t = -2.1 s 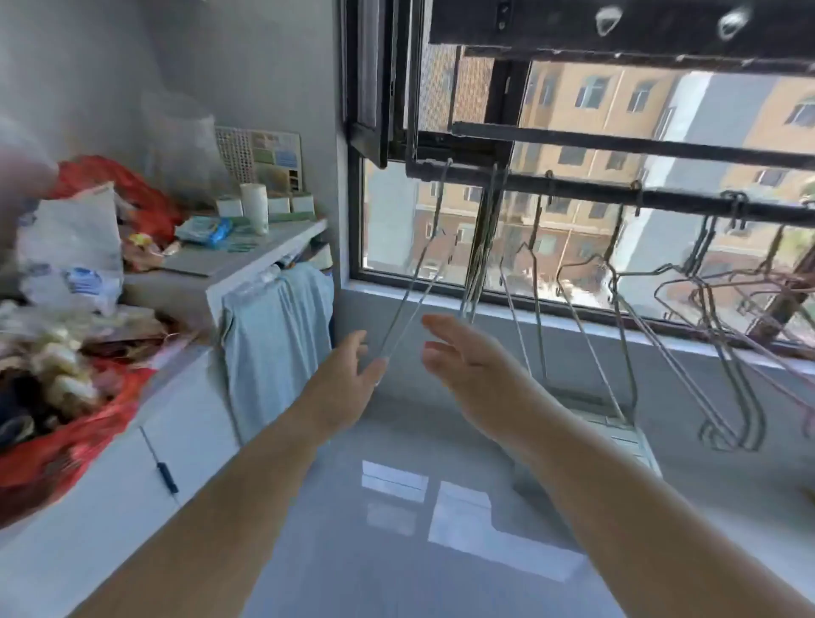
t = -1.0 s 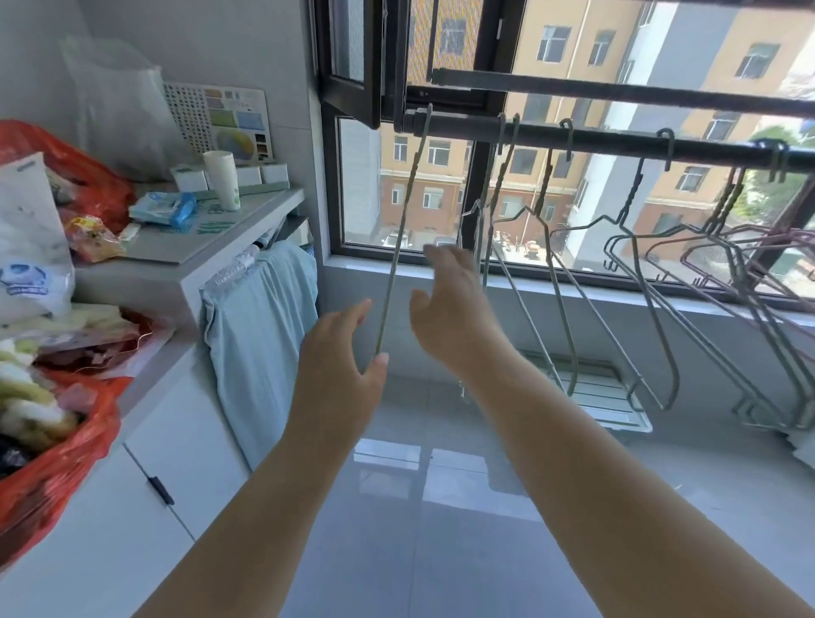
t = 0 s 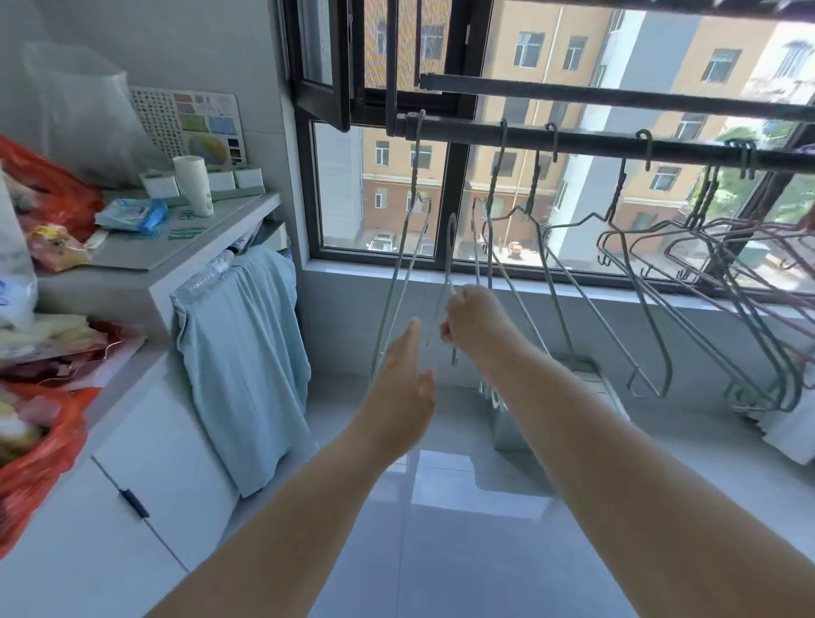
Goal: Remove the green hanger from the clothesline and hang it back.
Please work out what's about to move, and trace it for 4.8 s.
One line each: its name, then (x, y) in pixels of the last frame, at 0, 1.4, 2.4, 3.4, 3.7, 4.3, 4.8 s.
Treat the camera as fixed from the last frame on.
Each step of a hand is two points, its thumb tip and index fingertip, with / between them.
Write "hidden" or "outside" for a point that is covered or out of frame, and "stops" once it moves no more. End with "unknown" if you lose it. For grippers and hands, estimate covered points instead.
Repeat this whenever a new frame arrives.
green wire hanger: (450, 312) (386, 554) (443, 422) (459, 268) (468, 258) (452, 256) (437, 280)
left hand: (424, 366)/(415, 315) (417, 489)/(420, 445) (449, 323)/(465, 328) (450, 312)/(463, 301) (465, 297)/(458, 264) (467, 299)/(474, 262) (442, 299)/(462, 295)
right hand: (444, 309)/(441, 306) outside/(390, 577) (531, 596)/(490, 564) (456, 319)/(445, 295) (462, 292)/(455, 260) (466, 315)/(473, 291) (425, 353)/(413, 327)

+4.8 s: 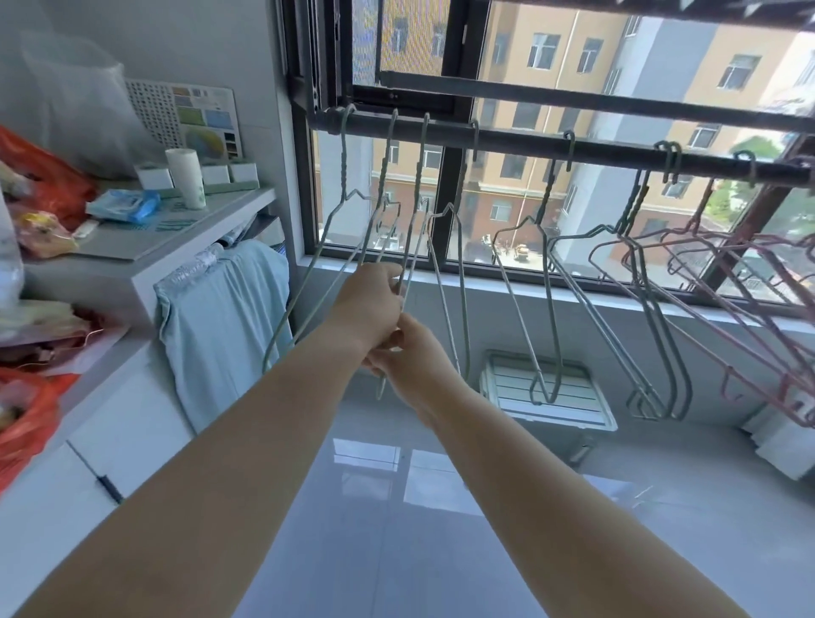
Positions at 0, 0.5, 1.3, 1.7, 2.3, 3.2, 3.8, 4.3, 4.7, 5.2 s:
green wire hanger: (447, 274) (447, 274) (510, 232) (469, 424) (488, 473) (578, 329) (478, 269) (504, 278) stops
green wire hanger: (528, 293) (528, 293) (528, 293) (528, 293) (528, 293) (528, 293) (528, 293) (556, 274) (601, 263) (585, 430)
left hand: (395, 298)/(414, 295) (445, 313)/(436, 264) (468, 344)/(481, 295) (428, 385)/(422, 339) (454, 426)/(468, 438) (564, 297)/(569, 290) (489, 293)/(475, 259) (597, 319)/(572, 276) (606, 250)/(584, 242) (534, 380)/(501, 338)
right hand: (373, 351)/(365, 325) (483, 342)/(510, 308) (519, 249)/(503, 255) (502, 455)/(484, 457) (621, 461)/(606, 421) (571, 416)/(541, 398) (474, 346)/(460, 354) (562, 354)/(551, 369) (599, 253)/(583, 275) (677, 437)/(654, 454)

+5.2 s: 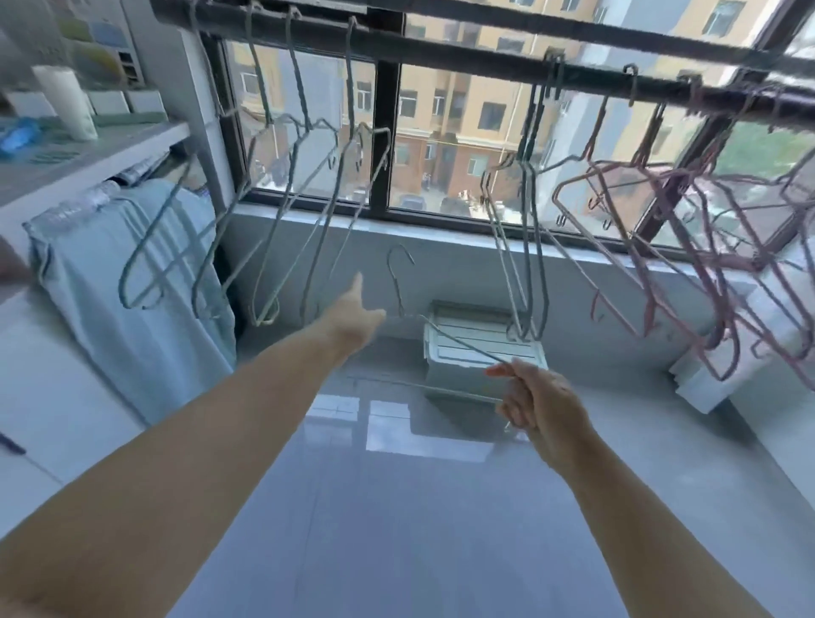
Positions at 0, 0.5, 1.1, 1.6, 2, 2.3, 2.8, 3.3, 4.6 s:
green wire hanger: (427, 357) (393, 404) (371, 386) (423, 244) (403, 190) (384, 206) (369, 220) stops
green wire hanger: (509, 236) (509, 236) (509, 236) (509, 236) (509, 236) (509, 236) (488, 216) (478, 176) (437, 454)
left hand: (384, 310)/(361, 269) (349, 386)/(363, 392) (382, 336)/(394, 322) (429, 233)/(430, 207) (413, 202)/(410, 179) (393, 223)/(377, 186) (517, 251)/(508, 233) (514, 180)/(513, 180) (340, 451)/(355, 466)
right hand: (512, 361)/(486, 376) (553, 376)/(551, 369) (357, 510)/(355, 460) (429, 342)/(406, 330) (390, 248)/(377, 241) (387, 288)/(402, 253) (512, 284)/(513, 238) (521, 203)/(518, 190) (603, 467)/(615, 452)

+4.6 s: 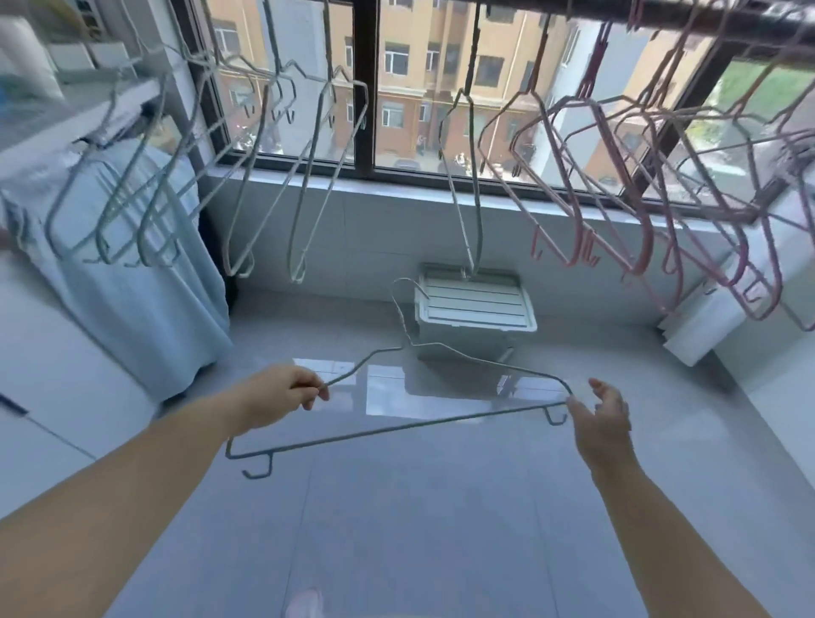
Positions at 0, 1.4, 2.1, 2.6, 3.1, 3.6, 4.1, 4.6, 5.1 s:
green wire hanger: (407, 389) (431, 131) (413, 160) stops
green wire hanger: (463, 172) (463, 172) (463, 172) (463, 167) (473, 320) (446, 363) (448, 316) (483, 135) (474, 163)
left hand: (315, 388)/(330, 401) (420, 137)/(437, 129) (464, 142)/(455, 101) (488, 144)/(482, 152) (443, 312)/(408, 268) (402, 374)/(413, 386) (443, 341)/(469, 317) (503, 164)/(503, 140) (483, 196)/(468, 155)
right hand: (565, 397)/(579, 384) (402, 224)/(388, 235) (436, 248)/(453, 221) (481, 153)/(458, 172) (622, 335)/(612, 341) (576, 397)/(585, 379) (448, 471)/(434, 424) (491, 243)/(471, 215) (513, 241)/(517, 192)

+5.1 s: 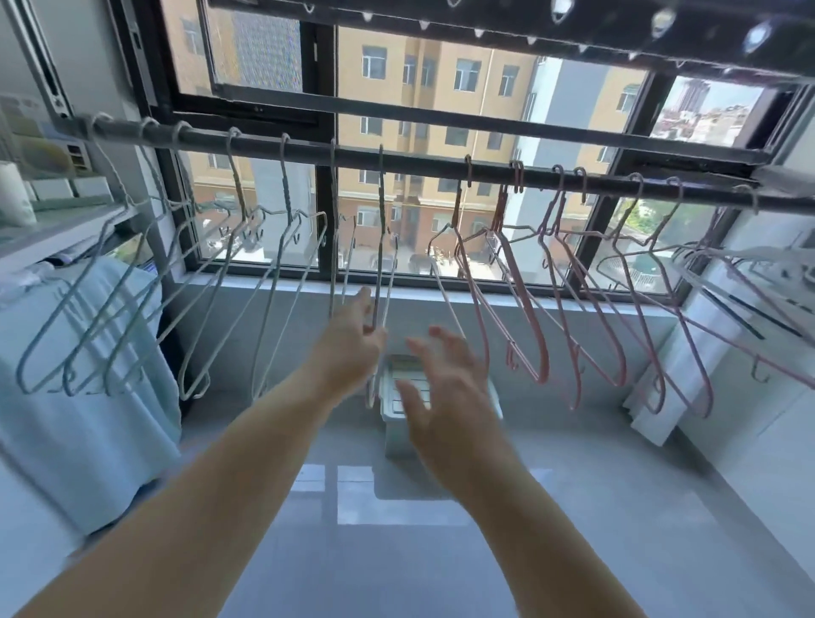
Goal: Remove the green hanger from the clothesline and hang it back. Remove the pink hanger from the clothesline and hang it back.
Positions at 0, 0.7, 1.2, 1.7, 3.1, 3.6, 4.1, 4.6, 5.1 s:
green wire hanger: (381, 293) (355, 297) stops
pink wire hanger: (458, 287) (447, 253) (423, 394) (410, 453) (413, 281) (393, 275) stops
pink wire hanger: (507, 299) (507, 299) (507, 299) (507, 299) (507, 299) (507, 299) (499, 279) (473, 266) (430, 391)
left hand: (386, 323)/(376, 286) (447, 282)/(435, 258) (379, 403)/(356, 364) (355, 440)/(359, 458) (422, 257)/(421, 248) (476, 274)/(473, 229) (511, 325)/(508, 315) (483, 350)/(472, 324) (427, 402)/(397, 343)
right hand: (402, 369)/(407, 324) (454, 234)/(434, 248) (524, 398)/(491, 418) (581, 474)/(588, 485) (410, 344)/(395, 337) (514, 332)/(525, 286) (578, 345)/(573, 314) (529, 256)/(520, 249) (491, 422)/(470, 396)

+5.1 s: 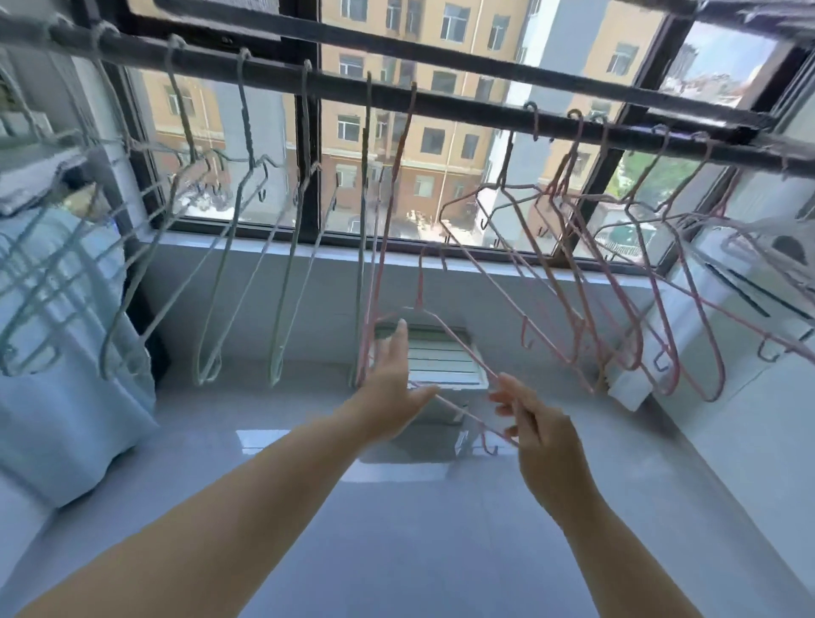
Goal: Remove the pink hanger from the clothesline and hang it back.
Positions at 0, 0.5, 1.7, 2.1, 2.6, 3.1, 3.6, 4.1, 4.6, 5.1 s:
pink wire hanger: (439, 370) (458, 422) (496, 278) (465, 259) (456, 269) stops
pink wire hanger: (516, 268) (516, 268) (516, 268) (516, 268) (520, 252) (515, 313) (504, 488) (455, 446) (493, 438) (578, 263)
left hand: (439, 383)/(404, 317) (418, 398)/(422, 405) (508, 266)/(518, 236) (481, 242)/(479, 227) (581, 300)/(599, 288) (567, 306)/(522, 286) (428, 447)/(401, 403) (442, 459)/(462, 468) (498, 413)/(520, 403) (620, 331)/(642, 324)
right hand: (510, 405)/(488, 377) (610, 431)/(601, 403) (517, 402)/(513, 425) (483, 349)/(466, 335) (545, 328)/(537, 305) (535, 296)/(504, 314) (677, 488)/(649, 477) (584, 563)/(583, 505) (509, 609)/(508, 535) (619, 384)/(590, 370)

